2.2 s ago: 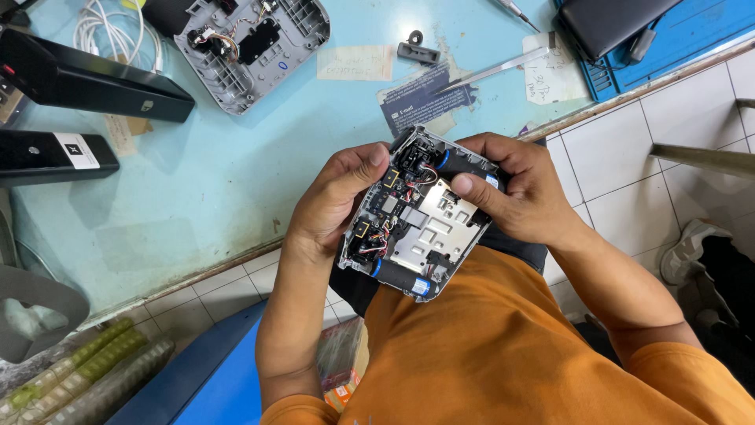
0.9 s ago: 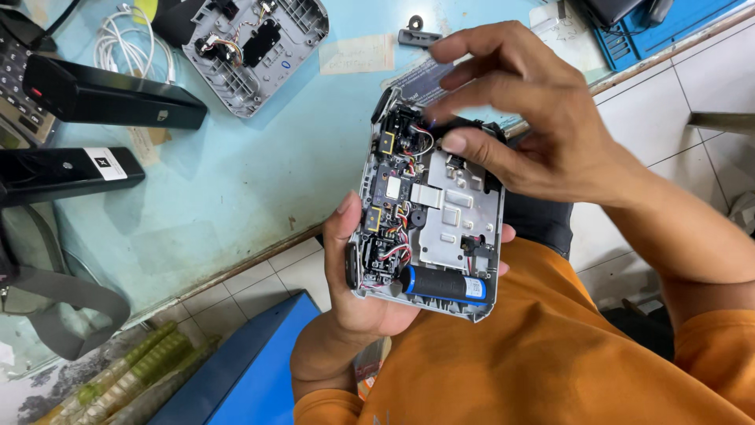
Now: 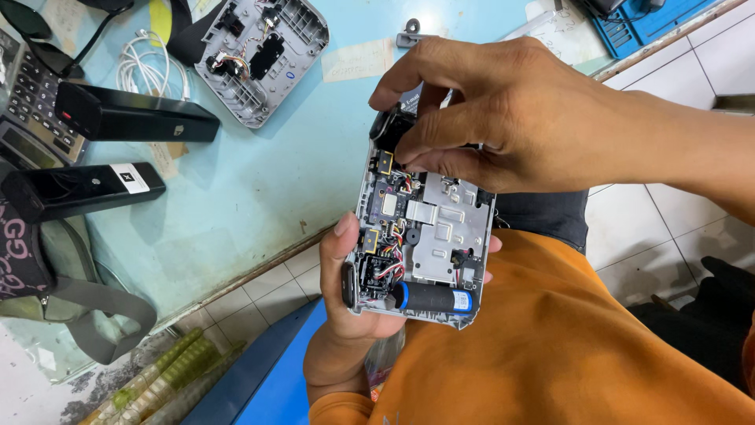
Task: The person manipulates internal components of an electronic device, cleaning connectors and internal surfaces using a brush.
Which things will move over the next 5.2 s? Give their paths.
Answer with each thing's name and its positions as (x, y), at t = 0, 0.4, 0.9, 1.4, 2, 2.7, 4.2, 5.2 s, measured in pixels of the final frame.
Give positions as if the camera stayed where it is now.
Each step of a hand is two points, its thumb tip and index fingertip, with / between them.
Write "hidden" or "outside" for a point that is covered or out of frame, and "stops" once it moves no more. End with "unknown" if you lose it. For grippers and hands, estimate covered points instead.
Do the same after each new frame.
opened gray remote controller with exposed electronics: (422, 224) (415, 211) (428, 215) (427, 213) (427, 210) (418, 197) (405, 197) (429, 215)
black cylindrical battery with blue ends: hidden (439, 126) (449, 133) (446, 131) (443, 127) (425, 121) (405, 114) (441, 151)
left hand: (341, 215)/(447, 187) (352, 234)/(407, 197) (373, 242)/(416, 233) (377, 237)/(426, 213) (381, 240)/(396, 160) (372, 209)/(392, 148) (393, 235)/(386, 154) (352, 247)/(394, 205)
right hand: (418, 172)/(403, 156) (436, 189)/(415, 169) (431, 187)/(423, 180) (437, 196)/(431, 185) (428, 183)/(432, 179) (435, 179)/(408, 159) (412, 183)/(431, 145) (468, 151)/(465, 134)

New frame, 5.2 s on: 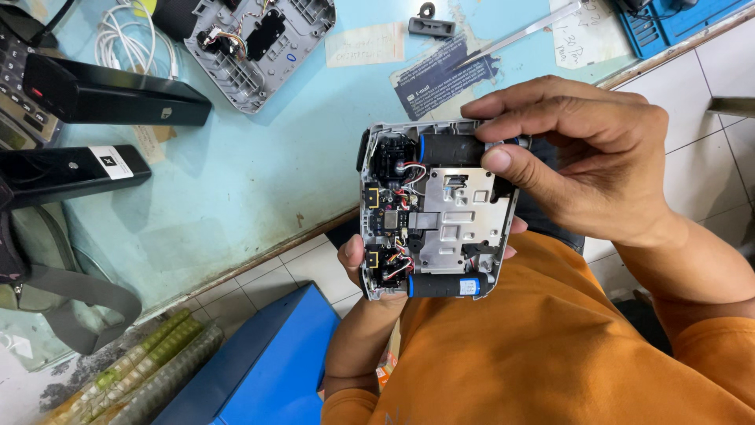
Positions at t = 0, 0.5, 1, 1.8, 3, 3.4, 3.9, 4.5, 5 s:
opened gray remote controller with exposed electronics: (436, 213) (444, 200) (446, 200) (435, 198) (440, 203) (440, 205) (429, 202) (417, 212) (417, 204)
black cylindrical battery with blue ends: (458, 150) (466, 157) (463, 149) (455, 146) (447, 119) (448, 119) (450, 155) (436, 175) (438, 142)
left hand: (353, 240)/(396, 196) (366, 223)/(410, 196) (371, 209)/(389, 155) (368, 209)/(389, 158) (364, 191)/(403, 162) (367, 198)/(400, 162) (361, 221)/(382, 173) (347, 210)/(376, 185) (345, 202)/(377, 174)
right hand: (488, 151)/(485, 132) (495, 153)/(495, 133) (492, 146)/(492, 127) (473, 146)/(482, 124) (467, 98)/(464, 108) (468, 94)/(461, 110) (460, 181)/(489, 126) (468, 200)/(480, 155) (480, 157)/(474, 121)

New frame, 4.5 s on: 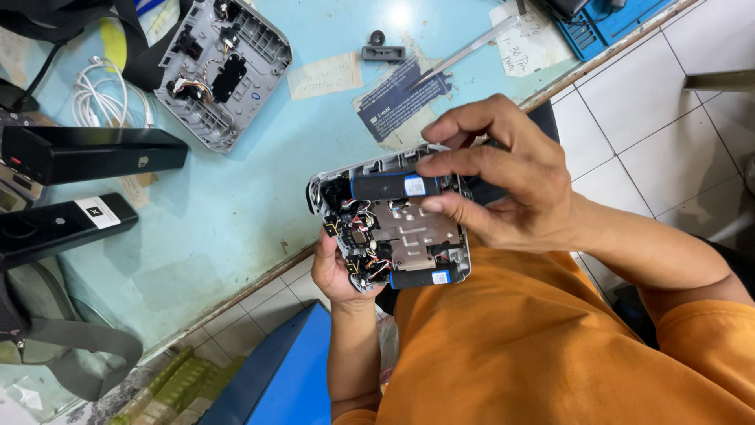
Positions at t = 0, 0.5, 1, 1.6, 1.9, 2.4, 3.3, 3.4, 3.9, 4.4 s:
opened gray remote controller with exposed electronics: (392, 222) (389, 214) (390, 214) (391, 214) (389, 217) (378, 217) (368, 202) (368, 202) (359, 209) (369, 213)
black cylindrical battery with blue ends: (390, 187) (388, 156) (389, 159) (395, 164) (392, 164) (379, 166) (360, 139) (360, 139) (358, 157) (377, 164)
left hand: (324, 229)/(349, 201) (319, 222)/(346, 191) (319, 222)/(345, 195) (318, 225)/(345, 198) (321, 224)/(347, 194) (307, 228)/(333, 203) (295, 217)/(320, 191) (294, 218)/(319, 192) (293, 239)/(313, 203) (306, 248)/(314, 194)
right hand: (424, 207)/(428, 163) (430, 165)/(419, 132) (433, 170)/(421, 136) (447, 164)/(423, 110) (434, 157)/(419, 116) (443, 154)/(418, 121) (432, 174)/(402, 104) (431, 182)/(398, 103) (430, 167)/(420, 134) (424, 165)/(427, 161)

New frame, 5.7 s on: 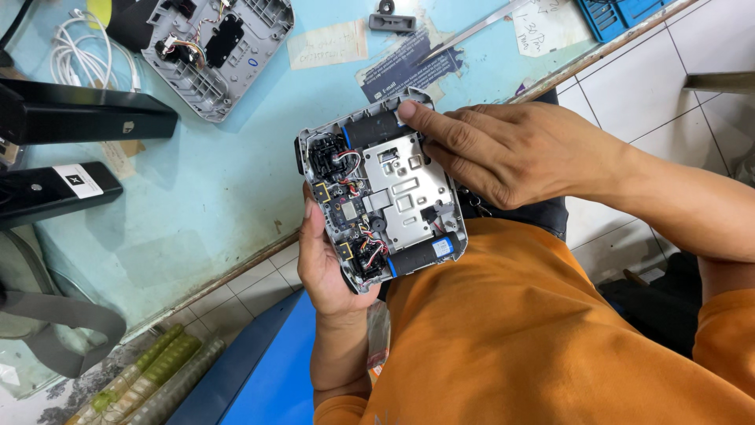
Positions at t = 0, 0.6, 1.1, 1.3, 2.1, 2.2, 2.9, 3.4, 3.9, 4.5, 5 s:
opened gray remote controller with exposed electronics: (381, 192) (374, 193) (379, 193) (379, 193) (385, 201) (384, 204) (387, 215) (380, 211) (386, 206) stops
black cylindrical battery with blue ends: (377, 128) (370, 127) (376, 131) (377, 131) (387, 134) (387, 137) (398, 159) (385, 150) (391, 144) (377, 136) (386, 140)
left hand: (310, 204)/(330, 159) (300, 208)/(322, 164) (309, 209)/(324, 165) (310, 209)/(327, 163) (309, 203)/(337, 177) (308, 207)/(334, 179) (309, 226)/(334, 180) (304, 218)/(333, 184) (312, 213)/(337, 179) (303, 210)/(329, 178) (312, 216)/(329, 171)
right hand: (446, 156)/(445, 130) (453, 144)/(441, 131) (453, 161)/(439, 133) (449, 157)/(438, 126) (453, 148)/(448, 135) (455, 148)/(452, 135) (448, 172)/(432, 137) (457, 188)/(454, 161) (448, 149)/(467, 139) (450, 162)/(433, 141) (441, 169)/(432, 144)

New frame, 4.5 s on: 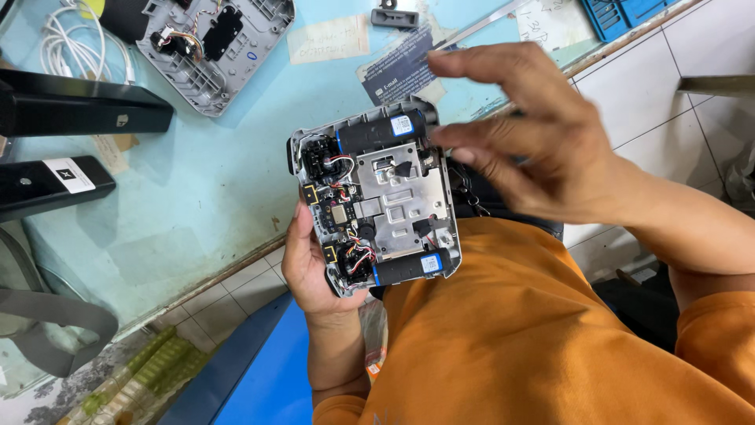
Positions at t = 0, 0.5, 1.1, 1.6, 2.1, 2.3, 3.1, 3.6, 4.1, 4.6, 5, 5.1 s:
opened gray remote controller with exposed electronics: (375, 198) (380, 202) (381, 195) (386, 195) (385, 201) (390, 203) (346, 109) (347, 103) (349, 106) stops
black cylindrical battery with blue ends: (375, 133) (385, 137) (383, 130) (390, 131) (392, 136) (400, 139) (409, 78) (406, 72) (409, 73) stops
left hand: (299, 206)/(326, 174) (309, 212)/(327, 168) (310, 204)/(333, 165) (311, 204)/(334, 163) (312, 207)/(333, 162) (320, 203)/(342, 164) (355, 169)/(341, 113) (354, 166)/(343, 108) stops
right hand: (450, 159)/(434, 137) (441, 166)/(432, 141) (424, 149)/(439, 130) (459, 136)/(453, 128) (456, 163)/(443, 152) (463, 173)/(441, 167) (426, 138)/(412, 130) (425, 135)/(412, 126) (418, 136)/(412, 128) (421, 138)/(417, 124) (423, 137)/(420, 124) (427, 136)/(420, 124)

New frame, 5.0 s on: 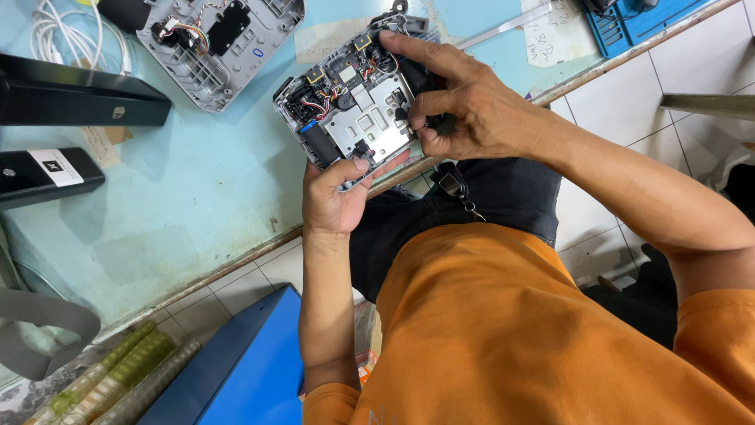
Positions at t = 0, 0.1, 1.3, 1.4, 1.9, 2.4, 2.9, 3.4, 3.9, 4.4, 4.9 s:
opened gray remote controller with exposed electronics: (357, 104) (358, 104) (356, 99) (356, 97) (355, 98) (349, 99) (347, 104) (347, 102) (372, 101) (405, 91) (401, 95)
black cylindrical battery with blue ends: (416, 78) (417, 78) (414, 80) (414, 78) (409, 72) (405, 54) (403, 53) (421, 60) (443, 69) (480, 78) (474, 86)
left hand: (359, 167)/(349, 110) (358, 167)/(349, 108) (354, 165)/(353, 109) (353, 164)/(351, 108) (324, 138)/(351, 100) (320, 136)/(340, 101) (325, 133)/(344, 101) (321, 132)/(341, 92) (327, 134)/(356, 98) (381, 148)/(381, 143) (382, 150)/(381, 147)
right hand: (422, 138)/(420, 126) (427, 138)/(420, 126) (444, 101)/(446, 103) (447, 102)/(450, 103) (417, 122)/(424, 112) (370, 156)/(347, 136) (371, 148)/(375, 137) (376, 124)/(377, 110) (411, 87)/(405, 49) (440, 94)/(450, 56) (436, 102)/(449, 61)

